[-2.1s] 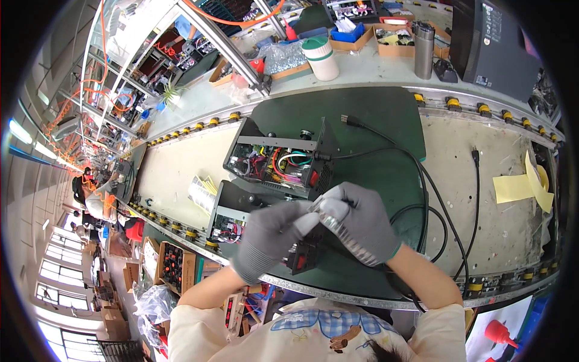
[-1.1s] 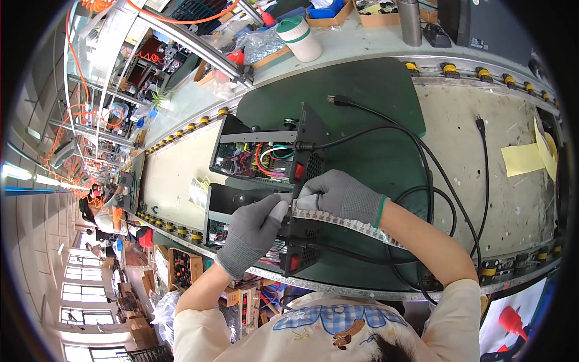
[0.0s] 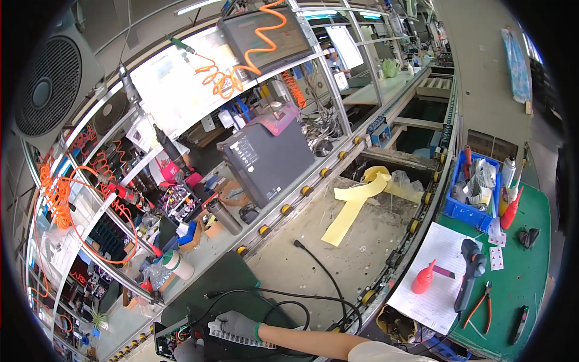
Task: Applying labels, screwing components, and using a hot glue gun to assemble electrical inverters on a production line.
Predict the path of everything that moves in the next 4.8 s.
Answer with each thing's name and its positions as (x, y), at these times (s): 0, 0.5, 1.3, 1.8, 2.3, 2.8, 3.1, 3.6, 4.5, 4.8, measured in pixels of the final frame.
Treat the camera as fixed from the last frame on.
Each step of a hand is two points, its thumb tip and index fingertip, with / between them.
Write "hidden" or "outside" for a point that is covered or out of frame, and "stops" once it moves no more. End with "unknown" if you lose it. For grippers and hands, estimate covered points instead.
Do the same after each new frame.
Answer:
white barcode label strip: (239, 339) (244, 342) (272, 345) (273, 359) outside outside outside outside outside outside
left hand: (202, 343)/(195, 346) (212, 338)/(210, 328) (276, 357)/(274, 344) outside/(277, 359) outside outside outside outside stops
right hand: (220, 326)/(219, 327) (229, 331)/(228, 330) (278, 333)/(277, 320) (292, 344)/(269, 346) (292, 347)/(275, 347) (293, 352)/(279, 351) (280, 361)/(270, 345) outside outside/(307, 358) outside/(309, 358)

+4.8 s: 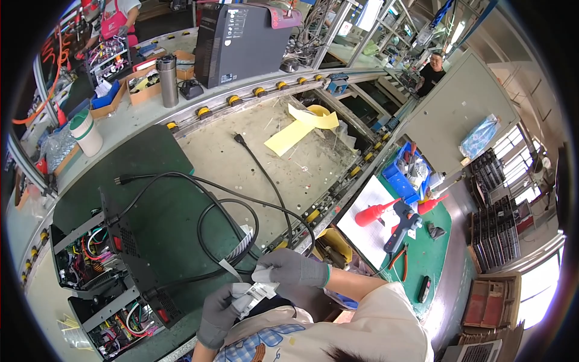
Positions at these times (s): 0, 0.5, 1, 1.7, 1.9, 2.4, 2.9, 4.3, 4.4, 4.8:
white barcode label strip: (257, 292) (256, 295) (261, 290) (261, 254) (270, 255) (258, 253) (238, 266) (244, 246) (244, 246) (240, 248)
black handheld barcode scanner: (425, 289) (425, 289) (425, 289) (425, 289) (427, 285) (396, 265) (280, 277) (280, 293) (280, 293) (284, 288)
left hand: (247, 300)/(249, 290) (247, 311)/(248, 299) (256, 298)/(257, 291) (253, 264)/(254, 263) (262, 263)/(266, 258) (252, 263)/(254, 255) (240, 265)/(244, 261) (247, 264)/(244, 256) stops
right hand: (267, 278)/(261, 273) (265, 290)/(260, 285) (265, 274)/(270, 271) (436, 273)/(440, 276) (421, 284)/(428, 287) (411, 248)/(403, 244) (283, 262)/(261, 258) (272, 274)/(259, 292) (272, 274)/(259, 292) (280, 273)/(266, 284)

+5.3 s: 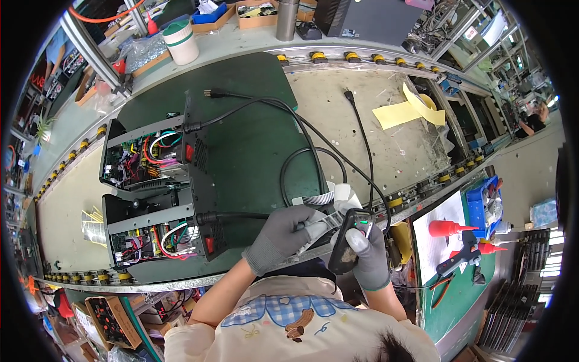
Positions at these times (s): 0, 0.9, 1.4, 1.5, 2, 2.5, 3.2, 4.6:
white barcode label strip: (327, 220) (331, 208) (332, 209) (331, 207) (334, 211) (343, 210) (334, 206) (338, 209)
black handheld barcode scanner: (349, 241) (344, 271) (343, 274) (343, 274) (361, 258) (370, 236) (339, 273) (378, 244)
right hand: (352, 233)/(343, 222) (346, 246)/(324, 258) (347, 249)/(324, 259) (348, 249)/(324, 259) (368, 242)/(345, 240) (384, 219)/(368, 209) (346, 248)/(322, 259) (391, 229)/(375, 218)

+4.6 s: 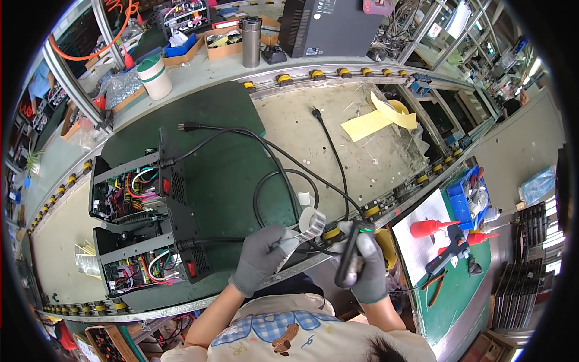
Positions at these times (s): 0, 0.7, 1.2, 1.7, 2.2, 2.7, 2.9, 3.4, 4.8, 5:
white barcode label strip: (311, 225) (303, 225) (308, 222) (306, 231) (307, 225) (305, 227) (307, 226) (303, 230) (299, 224) (297, 225)
black handheld barcode scanner: (354, 254) (318, 287) (323, 287) (328, 249) (323, 286) (320, 285) (320, 286) (331, 266) (322, 286) (323, 286)
right hand: (363, 238)/(348, 229) (318, 263)/(297, 273) (322, 263)/(304, 275) (330, 241)/(318, 224) (321, 264)/(304, 276) (318, 260)/(300, 273) (320, 260)/(300, 274) (335, 251)/(317, 247) (322, 259)/(301, 274) (322, 262)/(305, 274)

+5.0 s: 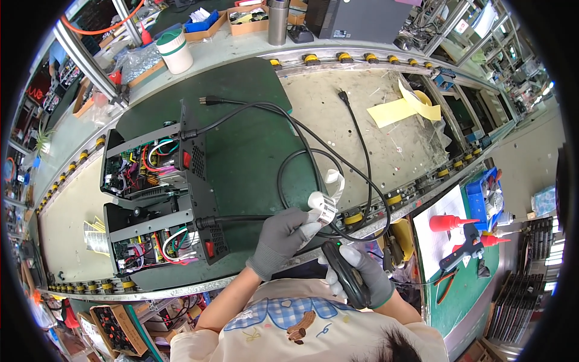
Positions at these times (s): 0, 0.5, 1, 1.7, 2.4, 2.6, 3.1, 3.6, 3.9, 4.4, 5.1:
white barcode label strip: (323, 208) (330, 216) (330, 225) (324, 215) (325, 214) (324, 224) (321, 213) (323, 213) (323, 218) (323, 215) (325, 214)
black handheld barcode scanner: (346, 273) (355, 250) (373, 257) (344, 275) (348, 276) (353, 250) (366, 260) (341, 276) (354, 255) (363, 253) (339, 276)
left hand: (316, 229)/(317, 222) (318, 237)/(320, 227) (315, 235)/(318, 226) (316, 234)/(316, 226) (315, 234)/(316, 226) (316, 241)/(318, 233) stops
right hand: (347, 248)/(327, 260) (361, 234)/(342, 233) (390, 235)/(370, 231) (344, 250)/(326, 266) (351, 252)/(328, 263) (360, 233)/(339, 227) (376, 235)/(352, 241) (342, 253)/(324, 267) (360, 237)/(341, 235) (375, 235)/(357, 233) (339, 257)/(322, 266)

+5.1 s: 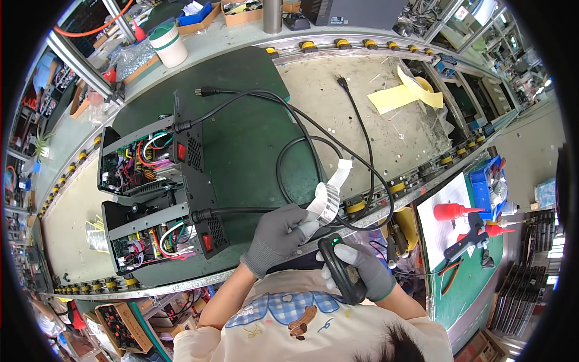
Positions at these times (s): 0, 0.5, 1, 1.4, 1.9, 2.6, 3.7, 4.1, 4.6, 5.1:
white barcode label strip: (327, 203) (327, 214) (329, 209) (329, 211) (326, 211) (328, 231) (284, 183) (279, 190) (342, 221) (346, 224)
black handheld barcode scanner: (341, 268) (352, 236) (344, 271) (345, 271) (399, 254) (447, 233) stops
left hand: (313, 230)/(315, 220) (309, 235)/(313, 224) (316, 230)/(318, 221) (315, 232)/(318, 222) (308, 232)/(313, 223) (323, 248)/(324, 238) (296, 232)/(312, 229) (272, 191)/(305, 182) (348, 238)/(350, 199) (341, 230)/(340, 219)
right hand: (341, 248)/(324, 257) (358, 218)/(341, 214) (341, 251)/(325, 260) (343, 249)/(326, 260) (414, 236)/(393, 236) (343, 244)/(343, 226) (312, 117)/(312, 103) (306, 234)/(313, 223) (356, 234)/(358, 227) (414, 223)/(417, 215)

